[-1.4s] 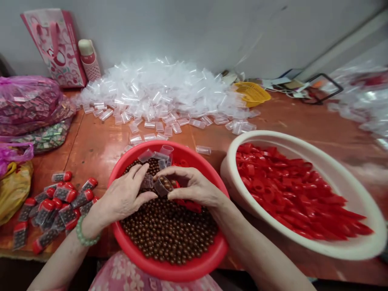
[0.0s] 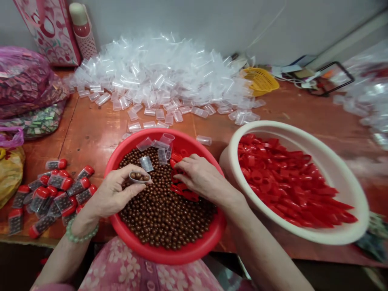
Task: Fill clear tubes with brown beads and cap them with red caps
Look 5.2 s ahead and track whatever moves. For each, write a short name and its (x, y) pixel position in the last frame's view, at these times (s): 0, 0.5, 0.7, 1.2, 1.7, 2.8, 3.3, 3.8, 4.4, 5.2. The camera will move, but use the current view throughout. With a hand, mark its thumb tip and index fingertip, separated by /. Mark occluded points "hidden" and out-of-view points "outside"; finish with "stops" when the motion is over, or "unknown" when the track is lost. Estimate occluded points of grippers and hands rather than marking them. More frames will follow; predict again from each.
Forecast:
clear plastic tube: (139, 177) (142, 182) (140, 184) (135, 178) (136, 175) (129, 173) (132, 173) (134, 178) (132, 178) (129, 178)
red plastic cap: hidden hidden hidden (153, 175) (157, 168) (144, 176) (157, 163) (141, 171) (137, 172) (133, 170)
left hand: (145, 184)/(150, 181) (151, 187)/(151, 184) (150, 187)/(149, 185) (145, 181)/(145, 179) (144, 180)/(145, 176) (143, 179)/(141, 174) (144, 181)/(150, 171) (147, 184)/(155, 179) (148, 184)/(148, 184) (136, 182)/(142, 189)
right hand: (175, 175)/(175, 172) (176, 178)/(177, 179) (172, 179)/(174, 176) (160, 173)/(156, 175) (155, 164)/(160, 150) (145, 182)/(141, 175) (158, 167)/(155, 157) (142, 175)/(134, 166) (138, 179)/(128, 169) (126, 191)/(118, 165)

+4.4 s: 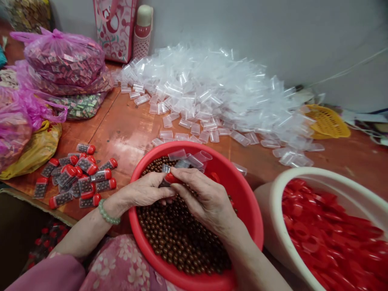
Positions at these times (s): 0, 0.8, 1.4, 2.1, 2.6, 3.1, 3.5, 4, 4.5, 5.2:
clear plastic tube: (166, 183) (164, 182) (167, 193) (114, 170) (90, 160) stops
clear plastic tube: (166, 169) (166, 169) (166, 169) (166, 169) (166, 172) hidden hidden hidden (173, 197) (163, 184)
clear plastic tube: hidden hidden hidden (182, 166) hidden hidden hidden (202, 207) (197, 191) (182, 182)
red plastic cap: (170, 178) (167, 174) (173, 179) (122, 168) (99, 162) stops
left hand: (185, 195)/(179, 194) (179, 189)/(175, 198) (168, 166)/(178, 187) (105, 171)/(106, 169) (154, 176)/(166, 176) (172, 171)/(169, 174) (169, 173)/(167, 178) (163, 199)/(174, 210) (180, 214)/(194, 206) (172, 193)/(182, 188)
right hand: (175, 186)/(168, 173) (155, 193)/(161, 166) (156, 200)/(168, 168) (176, 186)/(171, 177) (179, 170)/(172, 169) (183, 181)/(177, 182) (183, 207)/(175, 209) (198, 221)/(186, 203) (188, 198)/(184, 188) (186, 186)/(179, 180)

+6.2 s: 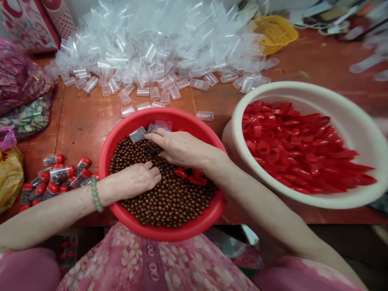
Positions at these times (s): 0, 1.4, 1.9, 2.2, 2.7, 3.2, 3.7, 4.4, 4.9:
clear plastic tube: hidden (150, 172) (147, 171) (144, 169) (139, 170) (143, 172) (142, 170) (147, 170) (146, 173)
red plastic cap: hidden (177, 161) (162, 166) (160, 168) (151, 171) (147, 164) (145, 162) (147, 162) (146, 165)
left hand: (152, 180)/(154, 181) (159, 192)/(160, 170) (158, 178)/(158, 170) (156, 173)/(154, 169) (155, 171)/(150, 170) (156, 178)/(156, 171) (154, 178)/(157, 173) (156, 178)/(163, 169) (156, 180)/(164, 173)
right hand: (165, 150)/(147, 140) (174, 159)/(167, 150) (177, 151)/(177, 143) (173, 161)/(171, 149) (157, 177)/(146, 171) (154, 165)/(141, 162) (149, 165)/(140, 159) (149, 166)/(144, 161) (148, 168)/(143, 163)

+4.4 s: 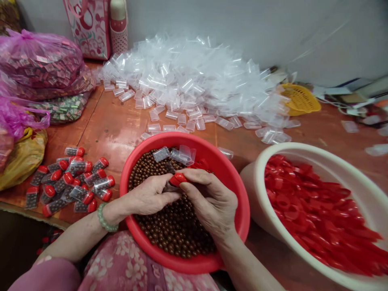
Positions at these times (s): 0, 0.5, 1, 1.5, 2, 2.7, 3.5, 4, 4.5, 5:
clear plastic tube: (172, 187) (171, 189) (169, 189) (164, 189) (161, 193) hidden hidden hidden (82, 197) (82, 197)
clear plastic tube: (161, 154) (161, 154) (161, 154) (161, 154) (161, 154) (161, 154) (162, 157) (164, 180) (166, 205) (154, 188)
red plastic cap: (178, 179) (175, 181) (174, 182) (166, 180) (161, 181) hidden hidden hidden (92, 198) (92, 198)
left hand: (182, 197)/(189, 191) (183, 199)/(192, 195) (180, 199)/(190, 192) (187, 197)/(184, 197) (172, 178)/(184, 190) unknown
right hand: (180, 183)/(181, 178) (178, 185)/(179, 180) (177, 186)/(176, 183) (156, 203)/(166, 174) (165, 198)/(161, 175) (150, 209)/(141, 190) (154, 164)/(152, 153) (153, 200)/(157, 204) (160, 198)/(164, 203) (171, 198)/(169, 204)

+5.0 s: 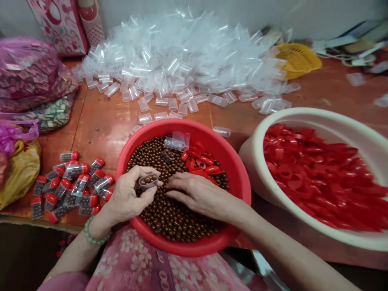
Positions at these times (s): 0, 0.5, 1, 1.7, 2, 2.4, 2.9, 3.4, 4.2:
clear plastic tube: (148, 182) (152, 178) (156, 179) (139, 172) (150, 183) (145, 184) (147, 187) (157, 190) (149, 181)
red plastic cap: hidden (187, 161) (184, 165) (170, 168) (167, 169) (160, 174) (162, 179) (170, 181) (161, 182)
left hand: (155, 188)/(157, 179) (156, 186)/(157, 174) (172, 181)/(165, 177) (161, 170)/(155, 162) (164, 181)/(165, 164) (161, 181)/(163, 168) (165, 184)/(170, 180) (168, 188)/(173, 187) (167, 188)/(166, 179)
right hand: (168, 188)/(168, 195) (196, 172)/(188, 176) (194, 162)/(196, 155) (175, 174)/(176, 169) (169, 174)/(166, 165) (164, 178)/(160, 168) (165, 187)/(162, 181) (163, 188)/(169, 185) (163, 181)/(164, 181)

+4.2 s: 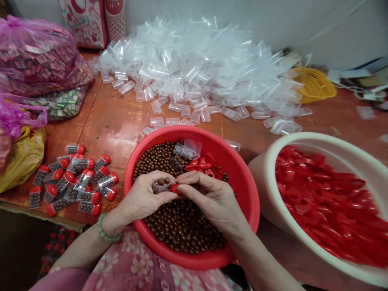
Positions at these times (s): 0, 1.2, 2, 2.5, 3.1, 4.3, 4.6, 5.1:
red plastic cap: (176, 188) (165, 171) (177, 172) (163, 172) (160, 169) stops
left hand: (180, 195)/(179, 185) (160, 196)/(181, 186) (166, 192)/(176, 183) (170, 192)/(175, 185) (170, 183)/(171, 183) (167, 184)/(168, 185) (168, 186)/(168, 187) (171, 185)/(173, 183)
right hand: (178, 188)/(178, 188) (167, 171)/(166, 167) (179, 174)/(176, 169) (164, 173)/(164, 170) (154, 210)/(160, 168) (149, 191)/(156, 164) (151, 188)/(155, 168) (152, 189)/(154, 164)

